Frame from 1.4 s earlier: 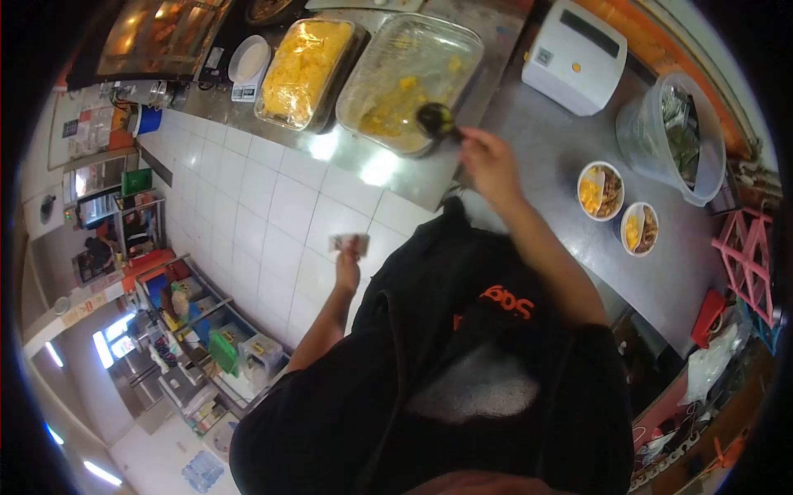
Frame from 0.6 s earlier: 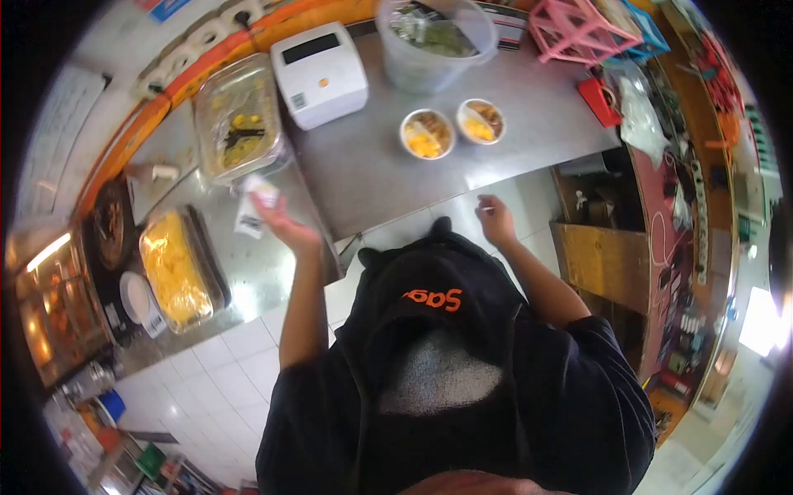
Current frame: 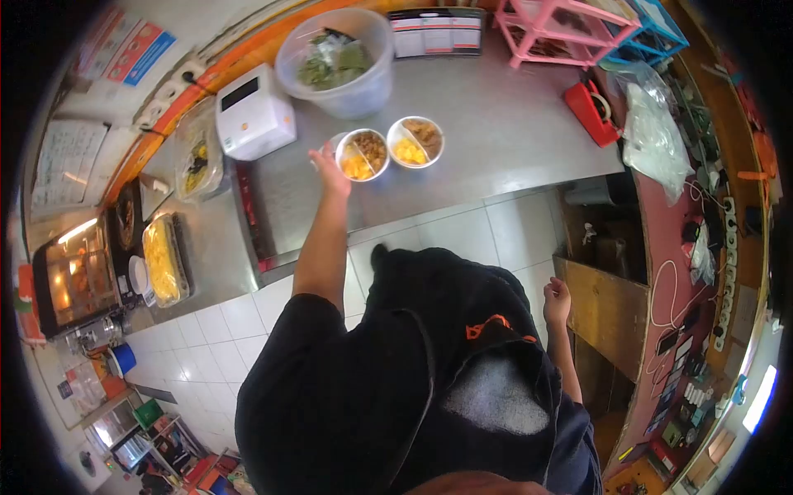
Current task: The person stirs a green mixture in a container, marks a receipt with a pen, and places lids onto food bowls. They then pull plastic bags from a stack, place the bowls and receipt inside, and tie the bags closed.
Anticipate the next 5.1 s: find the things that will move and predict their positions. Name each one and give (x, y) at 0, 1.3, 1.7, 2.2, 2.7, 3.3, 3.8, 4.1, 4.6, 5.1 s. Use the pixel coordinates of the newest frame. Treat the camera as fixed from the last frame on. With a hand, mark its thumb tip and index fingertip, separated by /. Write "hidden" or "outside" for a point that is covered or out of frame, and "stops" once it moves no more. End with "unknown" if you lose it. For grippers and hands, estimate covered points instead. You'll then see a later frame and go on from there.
white paper receipt: (332, 145) (578, 134) stops
translucent tub of green mixture: hidden hidden hidden hidden hidden hidden (763, 233) (696, 206) (635, 219) (520, 199)
long black spoon: hidden hidden hidden hidden hidden hidden hidden hidden (704, 249) (535, 191)
left hand: (308, 148)/(331, 136) (583, 125)/(573, 103) (585, 178)/(578, 197) (723, 175)/(704, 178) (733, 218)/(717, 207) (736, 219)/(725, 204) unknown
right hand: (547, 282)/(550, 276) (604, 124)/(609, 115) (650, 211)/(631, 212) unknown

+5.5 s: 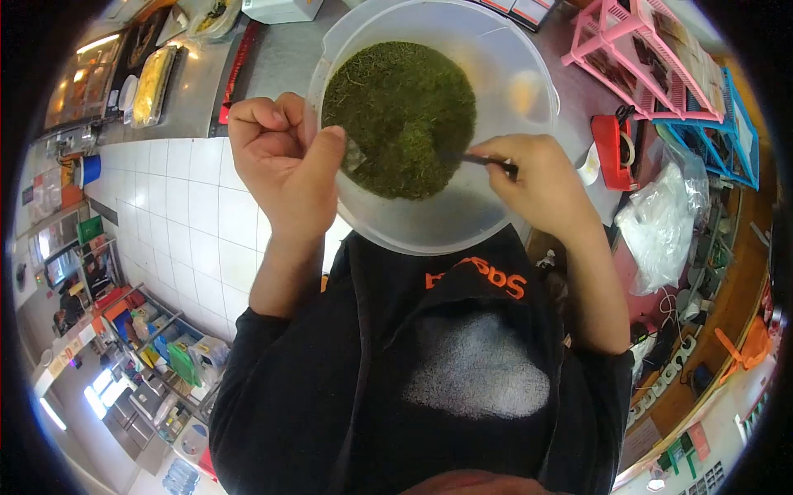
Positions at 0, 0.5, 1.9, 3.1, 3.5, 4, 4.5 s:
translucent tub of green mixture: (431, 124) (401, 127) (362, 120) (364, 131) (356, 112) (335, 107) (479, 100)
long black spoon: (461, 156) (570, 101) (397, 145) (342, 126) (464, 55) (473, 59) (709, 299)
left hand: (338, 123)/(278, 113) (333, 129)/(298, 123) (288, 135)/(249, 139) (285, 144)/(249, 144) (286, 126)/(254, 128) (268, 124)/(240, 129) (433, 90)/(398, 55)
right hand: (497, 164)/(484, 150) (583, 118)/(582, 109) (430, 144)/(426, 139) (378, 132)/(374, 123) (480, 68)/(482, 63) (492, 71)/(488, 65) (558, 279)/(596, 235)

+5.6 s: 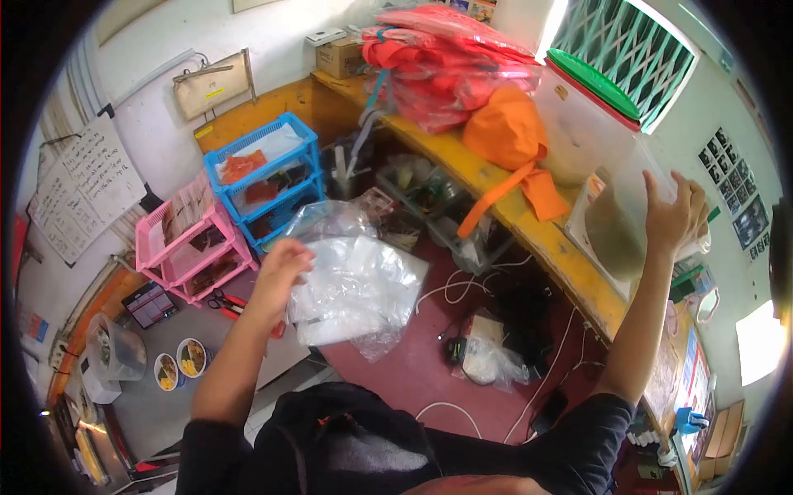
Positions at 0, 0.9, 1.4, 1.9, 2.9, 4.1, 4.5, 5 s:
green container lid: (593, 84) (573, 67) (660, 159) hidden hidden hidden hidden hidden
translucent tub of green mixture: (638, 217) (610, 221) (610, 221) hidden hidden hidden hidden hidden
brown sauce sachet: hidden hidden hidden hidden (165, 224) (186, 353) stops
left hand: (309, 257)/(308, 252) (250, 357)/(246, 352) (253, 399)/(249, 393) (242, 462)/(237, 463) (187, 455)/(185, 452) (197, 460)/(195, 458) (189, 411)/(192, 405) (248, 345)/(231, 332)
right hand: (649, 170)/(670, 173) (598, 86)/(603, 87) (681, 194)/(679, 173) (341, 240)/(343, 229) (165, 231)/(171, 226) (161, 368)/(155, 363) (189, 390)/(188, 380) (256, 330)/(251, 301)

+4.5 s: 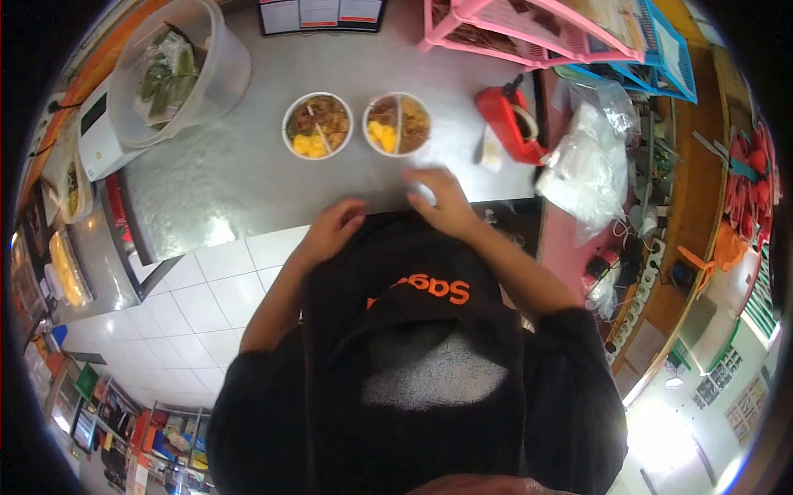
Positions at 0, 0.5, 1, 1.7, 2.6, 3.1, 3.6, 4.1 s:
white paper receipt: (491, 150) (490, 147) (460, 157) (458, 165) stops
black pen: hidden hidden hidden (488, 154) (491, 157) (474, 171) stops
left hand: (364, 216)/(363, 202) (488, 152)/(468, 118) (461, 181)/(465, 158) (447, 188)/(453, 154) (449, 190)/(455, 155) (447, 189)/(451, 153) (451, 190)/(456, 153) (454, 191)/(459, 153)
right hand: (413, 197)/(406, 174) (529, 157)/(553, 130) (511, 98)/(516, 92) (492, 158)/(496, 153) (492, 159)/(495, 157) (462, 169)/(469, 165) stops

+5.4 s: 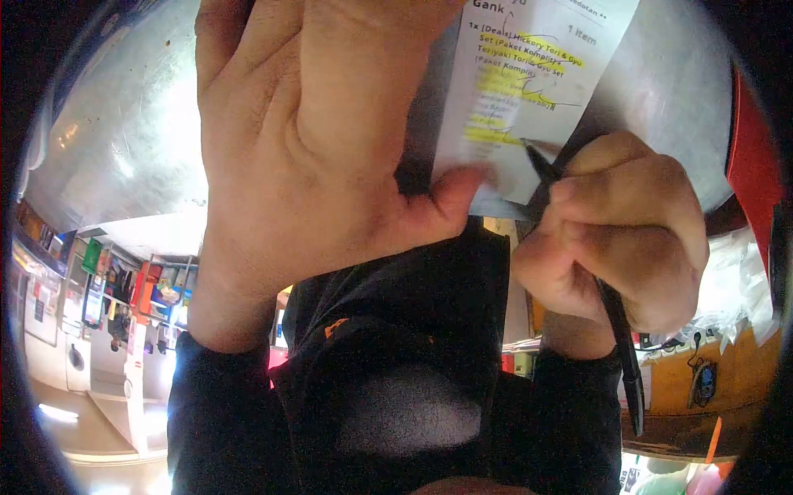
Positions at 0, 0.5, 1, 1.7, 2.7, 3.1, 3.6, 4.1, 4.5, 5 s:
white paper receipt: (527, 77) (520, 86) (564, 29) (740, 175) (711, 91) (679, 37) stops
black pen: (603, 282) (593, 339) hidden hidden hidden hidden hidden hidden hidden hidden
right hand: (529, 215)/(577, 243) (522, 238)/(573, 262) unknown

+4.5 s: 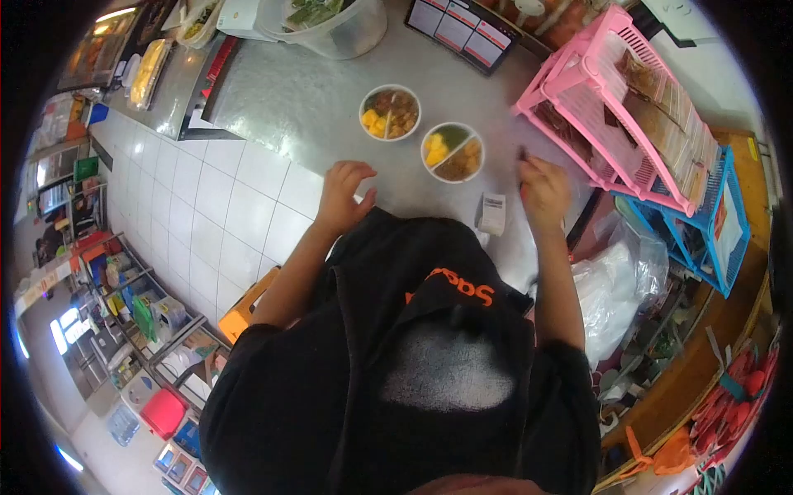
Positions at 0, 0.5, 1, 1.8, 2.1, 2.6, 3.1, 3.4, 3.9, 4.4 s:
white paper receipt: (492, 213) (492, 213) (495, 218) (498, 230) (504, 218) (498, 213) stops
red tape dispenser: (546, 215) (546, 215) (546, 215) (547, 214) (554, 211) (529, 207) stops
left hand: (370, 187)/(372, 170) (420, 176)/(436, 142) (430, 180)/(449, 145) (498, 241)/(515, 226) (507, 224)/(520, 201) (495, 244)/(499, 215) (365, 253)/(358, 234) (351, 262)/(347, 245) (347, 282)/(343, 270) (380, 284)/(371, 268)
right hand: (529, 170)/(523, 160) (434, 182)/(433, 147) (498, 227)/(522, 222) (549, 251)/(573, 233) (559, 249)/(570, 228) (612, 316)/(615, 310) (659, 383)/(662, 382) (684, 357)/(690, 358) (672, 361)/(678, 358) (671, 378)/(672, 377)

